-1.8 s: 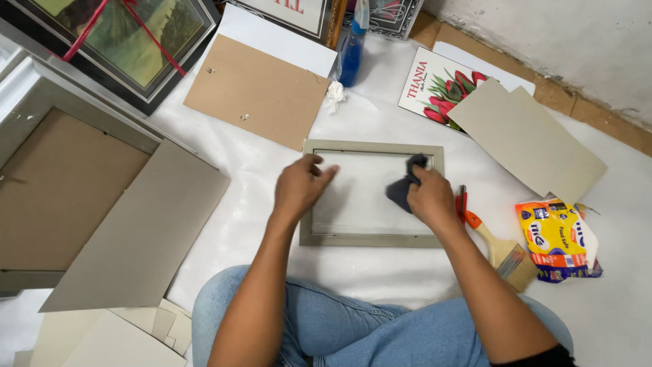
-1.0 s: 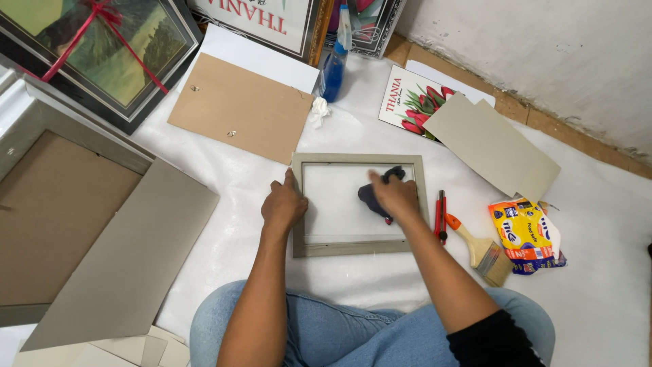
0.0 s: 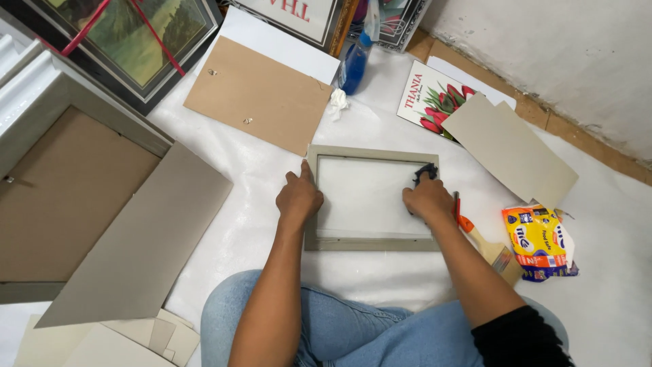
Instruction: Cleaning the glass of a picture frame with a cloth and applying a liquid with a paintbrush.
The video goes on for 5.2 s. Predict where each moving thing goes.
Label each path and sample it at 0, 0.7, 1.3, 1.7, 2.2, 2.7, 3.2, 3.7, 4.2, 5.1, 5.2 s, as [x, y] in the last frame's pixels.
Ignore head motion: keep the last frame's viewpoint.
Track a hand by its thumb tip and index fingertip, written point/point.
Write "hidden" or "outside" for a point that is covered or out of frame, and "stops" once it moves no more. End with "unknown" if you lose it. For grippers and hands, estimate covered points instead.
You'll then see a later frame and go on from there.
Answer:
dark cleaning cloth: [423, 178] [341, 168] [418, 174] [331, 177] [428, 184] [334, 187] [373, 197] [330, 221] [331, 218] [364, 188] [357, 225]
left hand: [315, 194]/[303, 167] [318, 193]/[304, 165] [319, 192]/[303, 164] [314, 178]/[303, 165] [317, 195]/[302, 164] [312, 182]/[303, 166] [315, 194]/[302, 165] stops
right hand: [411, 194]/[424, 178] [340, 193]/[342, 170] [410, 195]/[419, 179] [329, 201]/[334, 180] [416, 201]/[427, 190] [340, 211]/[339, 192] [375, 223]/[374, 203] [354, 220]/[333, 222] [354, 222]/[334, 218] [382, 200]/[364, 190] [381, 229]/[360, 228]

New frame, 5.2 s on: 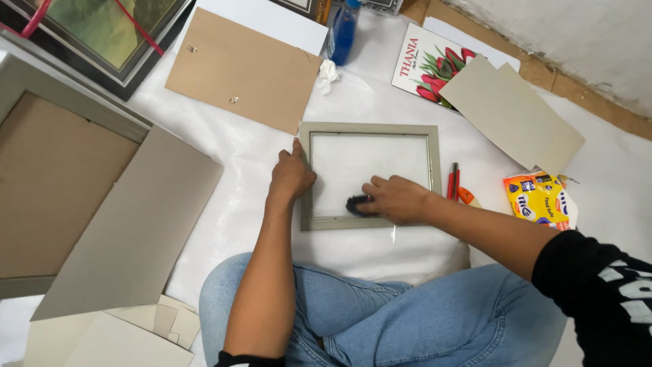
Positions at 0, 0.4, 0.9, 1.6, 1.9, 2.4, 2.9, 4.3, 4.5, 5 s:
dark cleaning cloth: [359, 205] [375, 191] [416, 182] [343, 161] [351, 196] [351, 203] [353, 201] hidden [378, 143] [378, 202]
clear plastic film: [370, 179] [370, 179] [370, 179] [381, 185] [404, 183] [434, 178] [450, 175] [417, 177] [410, 178] [396, 181]
left hand: [310, 176]/[295, 144] [308, 177]/[295, 146] [366, 164]/[341, 144] [343, 175]/[342, 167] [346, 203]/[350, 201] [350, 211]/[351, 197] [352, 211]/[355, 208] [387, 163]/[386, 160] [392, 158]/[390, 156] [368, 219]/[379, 213]
right hand: [383, 208]/[361, 208] [394, 201]/[376, 194] [419, 187]/[410, 156] [412, 148]/[413, 140] [446, 133]/[439, 128] [473, 121]/[462, 115] [491, 119]/[478, 112] [459, 125]/[448, 120] [449, 127]/[440, 123] [431, 135]/[424, 131]

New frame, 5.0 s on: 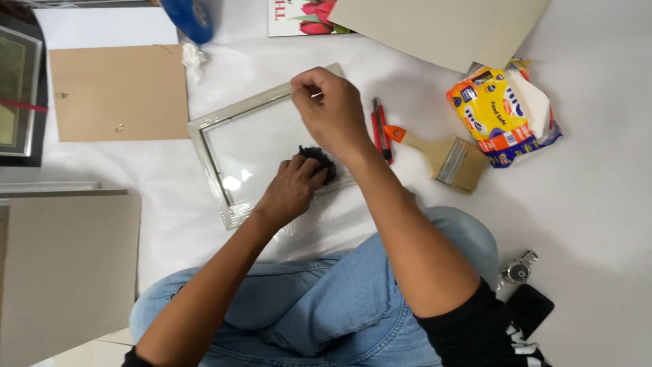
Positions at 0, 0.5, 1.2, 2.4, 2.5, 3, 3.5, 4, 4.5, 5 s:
dark cleaning cloth: [318, 164] [289, 85] [292, 160] [245, 118] [254, 131] [253, 145] [249, 145] [253, 151] [229, 185] [276, 142]
clear plastic film: [285, 159] [284, 146] [284, 148] [284, 160] [285, 161] [286, 160] [279, 182] [285, 161] [267, 158] [267, 158]
left hand: [313, 186]/[324, 175] [287, 98]/[285, 103] [297, 155]/[301, 147] [245, 128]/[247, 125] [256, 142]/[257, 139] [274, 167]/[268, 141] [273, 160]/[265, 140] [264, 160]/[260, 134] [206, 197]/[158, 170] [212, 193]/[162, 166]
right hand: [294, 91]/[291, 87] [272, 108]/[273, 108] [277, 115]/[281, 104] [282, 122]/[283, 112] [281, 121]/[283, 109] [299, 144]/[301, 126] [303, 202]/[303, 175] [286, 168]/[286, 151] [260, 190]/[225, 167] [280, 160]/[288, 137]

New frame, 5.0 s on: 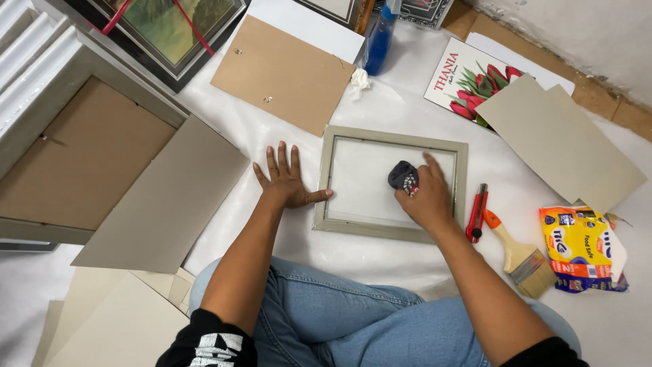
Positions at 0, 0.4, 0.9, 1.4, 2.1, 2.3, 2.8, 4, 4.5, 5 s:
dark cleaning cloth: [404, 178] [404, 178] [403, 177] [351, 147] [427, 167] [347, 159] [362, 205] [392, 196] [388, 179] [410, 188]
right hand: [401, 194]/[415, 180] [403, 194]/[400, 171] [408, 191]/[409, 171] [356, 160]/[352, 142] [427, 167]/[436, 162] [347, 173]/[350, 161] [379, 219]/[360, 206] [393, 214]/[387, 193] [391, 196]/[383, 172] [407, 188]/[415, 166]

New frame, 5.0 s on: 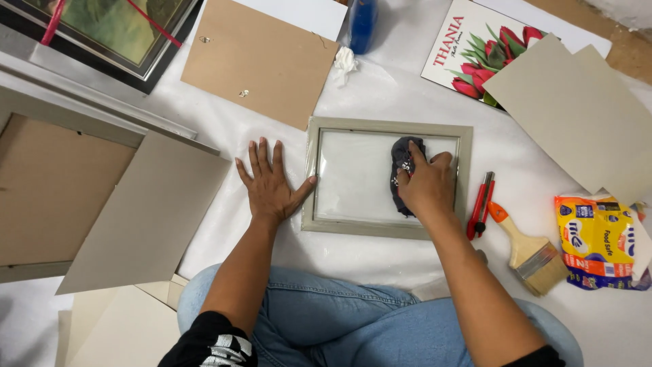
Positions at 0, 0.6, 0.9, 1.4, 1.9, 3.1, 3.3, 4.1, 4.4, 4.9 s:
dark cleaning cloth: [405, 173] [405, 157] [359, 172] [347, 179] [360, 176] [427, 190] [433, 198] [431, 191] [362, 184] [363, 179]
clear plastic film: [387, 180] [387, 180] [387, 180] [387, 180] [387, 180] [419, 189] [421, 183] [419, 181] [415, 184] [418, 175]
left hand: [317, 177]/[279, 143] [318, 176]/[278, 144] [316, 175]/[278, 143] [316, 175]/[278, 142] [315, 174]/[278, 141] [414, 197]/[424, 177] [418, 201]/[430, 185] [433, 200]/[434, 178] [356, 187]/[363, 173] [397, 191]/[402, 180]
right hand: [402, 174]/[411, 147] [403, 185]/[406, 150] [372, 193]/[357, 167] [363, 198]/[344, 177] [352, 202]/[347, 171] [485, 156]/[478, 146] [486, 154]/[478, 145] [476, 151]/[465, 143] [462, 156]/[454, 152] [421, 162]/[415, 156]

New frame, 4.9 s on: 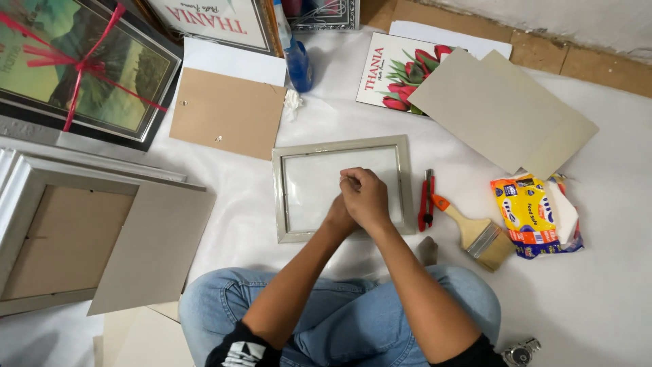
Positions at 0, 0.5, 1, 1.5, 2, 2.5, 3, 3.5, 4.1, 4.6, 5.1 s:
dark cleaning cloth: [319, 202] [319, 197] [374, 167] [356, 186] [305, 176] [310, 179] [314, 181] [380, 154] [329, 181] [322, 178] [329, 194]
left hand: [353, 208]/[356, 197] [319, 209]/[317, 192] [381, 188]/[384, 191] [359, 204]/[366, 185] [310, 187]/[308, 167] [378, 201]/[376, 192] [323, 192]/[318, 171] [377, 166]/[382, 161] [327, 184]/[335, 173] [331, 197]/[333, 178] [279, 202]/[267, 196]
right hand: [343, 181]/[340, 176] [348, 179]/[346, 175] [352, 171]/[348, 168] [369, 164]/[363, 158] [369, 162]/[362, 155] [365, 164]/[358, 159] [363, 160]/[356, 156] [362, 162]/[357, 156] [361, 165]/[355, 161] [334, 185]/[337, 182] [335, 186]/[348, 160]

